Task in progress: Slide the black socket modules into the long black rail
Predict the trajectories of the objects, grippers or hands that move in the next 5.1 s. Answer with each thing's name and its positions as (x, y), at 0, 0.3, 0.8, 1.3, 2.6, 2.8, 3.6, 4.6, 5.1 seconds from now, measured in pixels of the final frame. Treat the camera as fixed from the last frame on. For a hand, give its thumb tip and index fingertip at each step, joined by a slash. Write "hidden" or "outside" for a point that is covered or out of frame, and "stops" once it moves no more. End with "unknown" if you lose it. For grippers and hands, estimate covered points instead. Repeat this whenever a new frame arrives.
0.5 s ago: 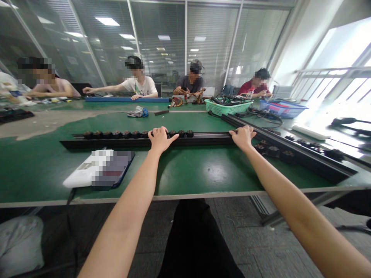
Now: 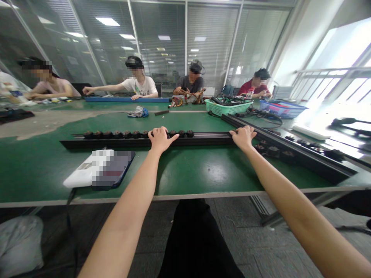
black socket module: (239, 134) (240, 134) (241, 134) (242, 134) (244, 134) (245, 134) (247, 134) (250, 134) (256, 136)
right hand: (232, 131)/(235, 134) (232, 131)/(235, 134) (233, 130)/(236, 134) (235, 131)/(237, 134) (239, 131)/(242, 134) (240, 131)/(242, 134) (242, 131)/(245, 134) (246, 131)/(249, 134) (250, 132)/(257, 134)

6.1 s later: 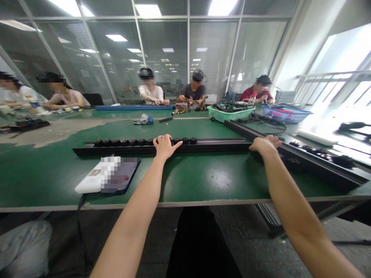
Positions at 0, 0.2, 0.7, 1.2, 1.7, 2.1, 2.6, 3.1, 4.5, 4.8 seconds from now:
right hand: (246, 145)/(253, 144) (246, 141)/(250, 140) (187, 143)/(196, 139) (191, 140)/(194, 139) (190, 140)/(194, 139) (191, 140)/(194, 140) (193, 139)/(195, 139) (194, 139)/(196, 139) (196, 139)/(198, 138) (197, 139)/(200, 138)

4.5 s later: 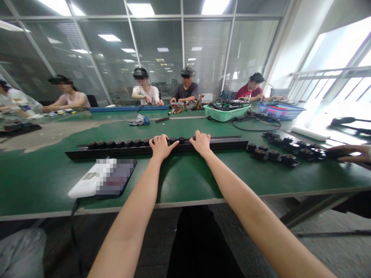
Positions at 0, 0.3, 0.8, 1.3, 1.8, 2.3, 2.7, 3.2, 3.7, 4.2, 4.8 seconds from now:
left hand: (177, 141)/(169, 140) (177, 142)/(169, 140) (178, 142)/(169, 140) (177, 142)/(169, 140) (177, 141)/(169, 140) (180, 141)/(175, 135) (183, 140)/(183, 136) (183, 140)/(183, 136) stops

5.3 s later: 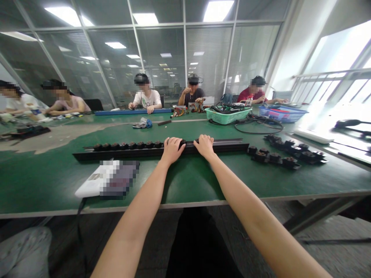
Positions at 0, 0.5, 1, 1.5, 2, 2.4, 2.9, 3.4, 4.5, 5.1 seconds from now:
black socket module: (199, 141) (199, 142) (200, 142) (200, 142) (201, 142) (202, 142) (203, 142) (204, 141) (206, 141) (207, 141)
right hand: (195, 141)/(199, 141) (196, 141)/(199, 141) (197, 141)/(200, 141) (198, 141)/(201, 141) (199, 140)/(201, 141) (199, 140)/(202, 140) (200, 141)/(204, 140) (201, 141)/(204, 140) (203, 140)/(207, 140) (204, 140)/(208, 139)

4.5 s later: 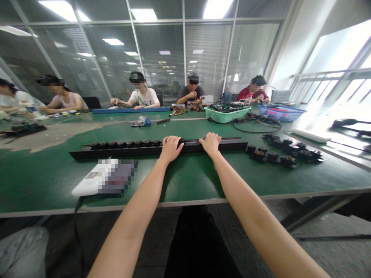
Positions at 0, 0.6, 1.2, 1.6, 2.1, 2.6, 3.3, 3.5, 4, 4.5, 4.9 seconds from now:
black socket module: (205, 140) (206, 140) (207, 140) (208, 140) (209, 140) (211, 140) (212, 139) (213, 139) stops
right hand: (202, 139)/(206, 138) (203, 139)/(207, 138) (203, 140)/(207, 139) (204, 139)/(207, 139) (205, 139)/(209, 139) (207, 139)/(210, 141) (210, 139)/(212, 140) stops

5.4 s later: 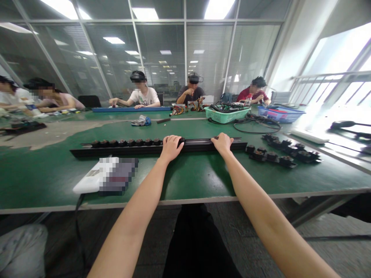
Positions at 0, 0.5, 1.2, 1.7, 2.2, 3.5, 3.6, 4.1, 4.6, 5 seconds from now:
black socket module: (217, 139) (219, 139) (220, 139) (221, 139) (223, 139) (226, 139) (226, 139) stops
right hand: (214, 139)/(216, 140) (215, 139)/(217, 140) (215, 140)/(219, 140) (216, 140)/(219, 141) (218, 140)/(221, 141) (222, 139)/(224, 139) (222, 140)/(225, 139) (223, 139)/(226, 137) (225, 139)/(228, 138) (227, 139)/(230, 137)

